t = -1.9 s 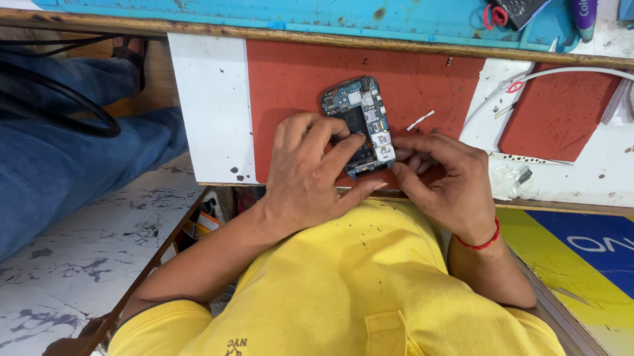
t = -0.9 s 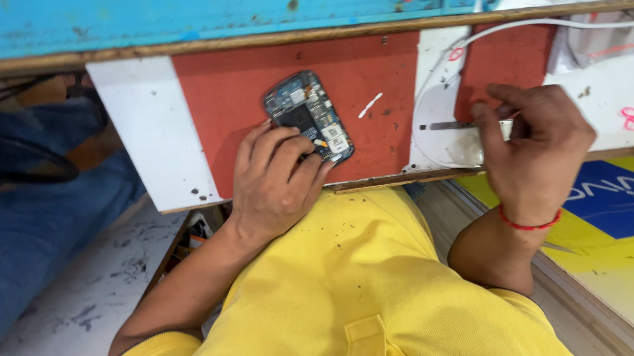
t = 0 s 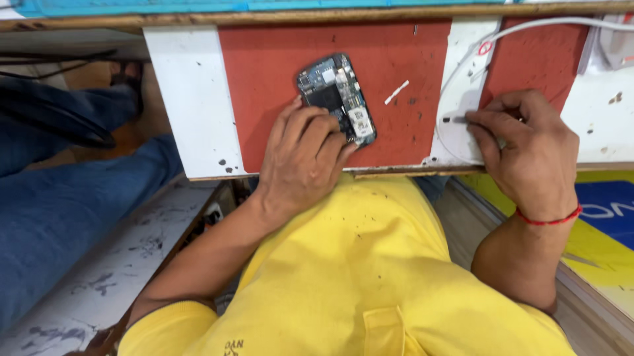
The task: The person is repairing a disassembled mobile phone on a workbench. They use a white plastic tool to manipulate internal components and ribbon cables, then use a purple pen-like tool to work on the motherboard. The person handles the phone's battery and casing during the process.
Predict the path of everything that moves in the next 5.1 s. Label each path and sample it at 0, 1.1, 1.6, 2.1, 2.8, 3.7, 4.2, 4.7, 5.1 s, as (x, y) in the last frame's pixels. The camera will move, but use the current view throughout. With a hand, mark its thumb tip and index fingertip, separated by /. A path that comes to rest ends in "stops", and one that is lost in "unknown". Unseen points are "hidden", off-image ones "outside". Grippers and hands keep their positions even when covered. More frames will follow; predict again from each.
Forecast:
disassembled mobile phone: (338, 102) (336, 102) (341, 98) (342, 102) (342, 102) (336, 106) (337, 108) (335, 110) (331, 121)
metal tweezers: (466, 120) (435, 195) (388, 190) (367, 188) (389, 172) (465, 139) (456, 89) (446, 74) (446, 74)
left hand: (350, 151)/(339, 144) (353, 146)/(337, 143) (360, 144)/(342, 135) (362, 144)/(342, 134) (361, 145)/(340, 142) (343, 150)/(349, 140) (350, 155)/(345, 145) (349, 177)/(336, 145) (312, 128)/(289, 98)
right hand: (476, 133)/(477, 120) (411, 172)/(419, 167) (389, 174)/(393, 179) (373, 169)/(371, 174) (389, 150)/(398, 157) (460, 131)/(473, 136) (469, 118)/(449, 103) (376, 149)/(383, 114) (334, 183)/(375, 113)

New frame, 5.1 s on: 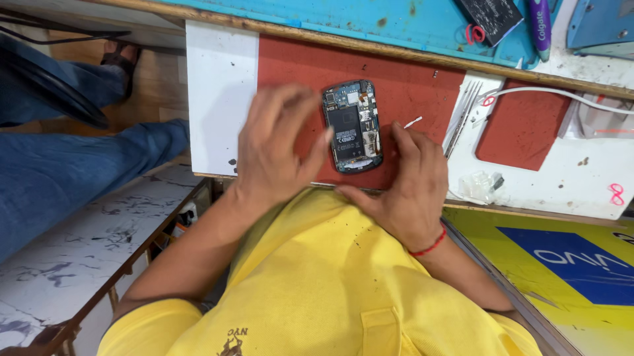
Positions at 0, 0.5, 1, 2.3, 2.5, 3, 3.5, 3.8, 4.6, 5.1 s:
disassembled mobile phone: (353, 127) (359, 127) (362, 123) (367, 145) (366, 151) (374, 162) (368, 125) (363, 104) (350, 110) (351, 112)
left hand: (334, 130)/(316, 98) (343, 145)/(323, 104) (351, 124)/(345, 63) (345, 111)/(350, 113) (351, 116)/(356, 120) (361, 131)/(362, 136) (333, 90)/(348, 94) (309, 83)/(328, 84) (338, 103)/(329, 81) (338, 112)/(333, 94)
right hand: (341, 187)/(397, 126) (349, 173)/(409, 112) (390, 125)/(384, 96) (386, 137)/(384, 127) (396, 129)/(393, 104) (385, 127)/(390, 109) (422, 138)/(413, 90) (395, 139)/(413, 98) (395, 144)/(418, 94) (384, 141)/(415, 85)

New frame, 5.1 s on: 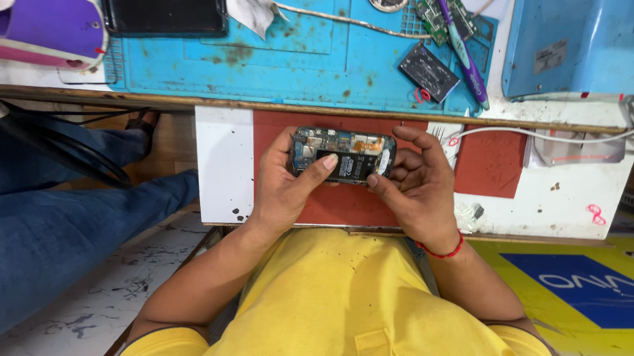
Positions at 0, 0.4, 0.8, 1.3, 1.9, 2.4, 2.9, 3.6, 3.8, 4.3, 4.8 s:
disassembled mobile phone: (343, 156) (328, 153) (338, 154) (351, 158) (359, 162) (356, 164) (354, 166) (359, 162) (358, 164) (369, 169) (365, 174)
left hand: (330, 159)/(326, 144) (329, 143)/(313, 120) (336, 149)/(326, 122) (356, 170)/(342, 126) (362, 177)/(353, 132) (363, 174)/(351, 133) (365, 174)/(353, 141) (364, 172)/(351, 139) (366, 172)/(352, 141) (369, 180)/(359, 159) (365, 174)/(359, 154)
right hand: (374, 179)/(395, 130) (372, 184)/(379, 156) (367, 181)/(370, 166) (377, 185)/(379, 157) (381, 177)/(384, 159) (377, 182)/(382, 162) (373, 185)/(378, 169) (378, 176)/(382, 155) (379, 178)/(382, 157) (382, 175)/(381, 164) (404, 168)/(400, 143)

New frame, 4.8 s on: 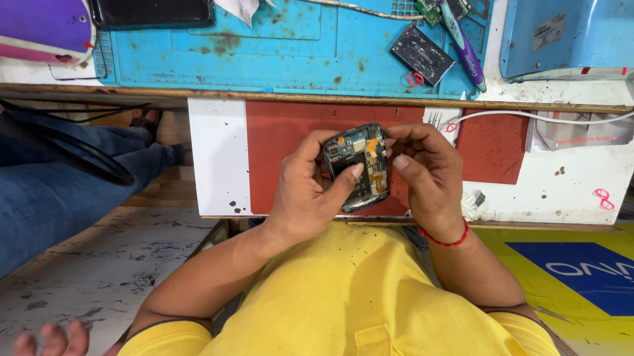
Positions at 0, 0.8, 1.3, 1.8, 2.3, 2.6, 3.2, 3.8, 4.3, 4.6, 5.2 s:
disassembled mobile phone: (357, 167) (362, 179) (363, 180) (364, 183) (367, 179) (368, 180) (366, 173) (385, 66) (390, 66) (392, 73) (398, 71)
left hand: (356, 168)/(350, 147) (364, 170)/(361, 145) (362, 171)/(361, 142) (365, 174)/(366, 143) (367, 179)/(364, 147) (369, 178)/(366, 145) (366, 167)/(366, 135) (383, 61)/(389, 16) (367, 48)/(383, 7) (372, 52)/(389, 13) (379, 65)/(391, 26)
right hand: (396, 160)/(392, 134) (384, 158)/(387, 127) (401, 150)/(392, 127) (401, 157)/(394, 129) (388, 168)/(392, 135) (385, 162)/(393, 129) (387, 155)/(394, 120) (404, 45)/outside (395, 58)/outside (396, 59)/(425, 12) (397, 59)/(429, 20)

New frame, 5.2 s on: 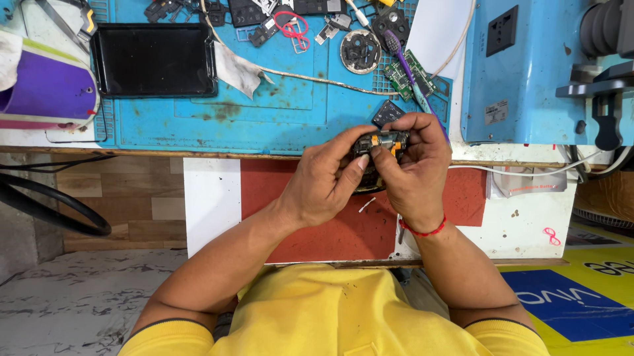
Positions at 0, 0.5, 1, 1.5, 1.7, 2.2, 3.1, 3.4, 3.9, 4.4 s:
disassembled mobile phone: (377, 158) (373, 165) (362, 172) (362, 178) (361, 182) (355, 194) (358, 191) (355, 196) (358, 176) (380, 140)
left hand: (363, 156)/(370, 127) (357, 151)/(367, 122) (357, 149)/(365, 123) (359, 157)/(367, 130) (359, 161)/(365, 131) (364, 168)/(373, 134) (357, 170)/(365, 127) (357, 172)/(358, 121) (342, 151)/(350, 107) (311, 140)/(361, 102)
right hand: (375, 147)/(397, 122) (389, 144)/(398, 115) (382, 142)/(381, 128) (384, 160)/(375, 145) (385, 160)/(376, 144) (378, 166)/(378, 149) (379, 181)/(398, 147) (368, 178)/(377, 135) (377, 167)/(379, 114) (424, 127)/(417, 96)

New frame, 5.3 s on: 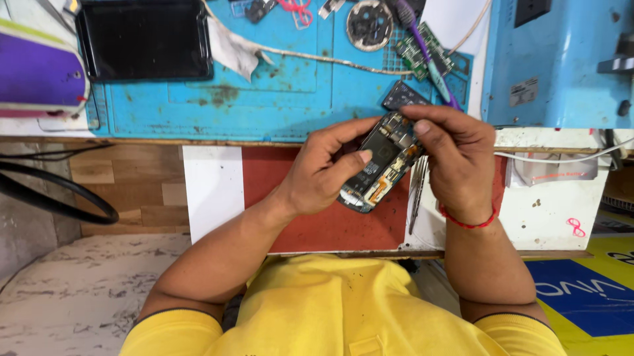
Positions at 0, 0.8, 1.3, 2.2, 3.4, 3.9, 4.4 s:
left hand: (365, 154)/(385, 123) (374, 151)/(382, 134) (372, 152)/(377, 134) (374, 154)/(377, 135) (376, 167)/(380, 151) (380, 171)/(383, 151) (380, 173)/(383, 156)
right hand: (420, 125)/(410, 111) (411, 134)/(410, 117) (404, 132)/(416, 117) (397, 142)/(411, 114) (406, 152)/(396, 136) (396, 148)/(394, 133) (399, 155)/(400, 136)

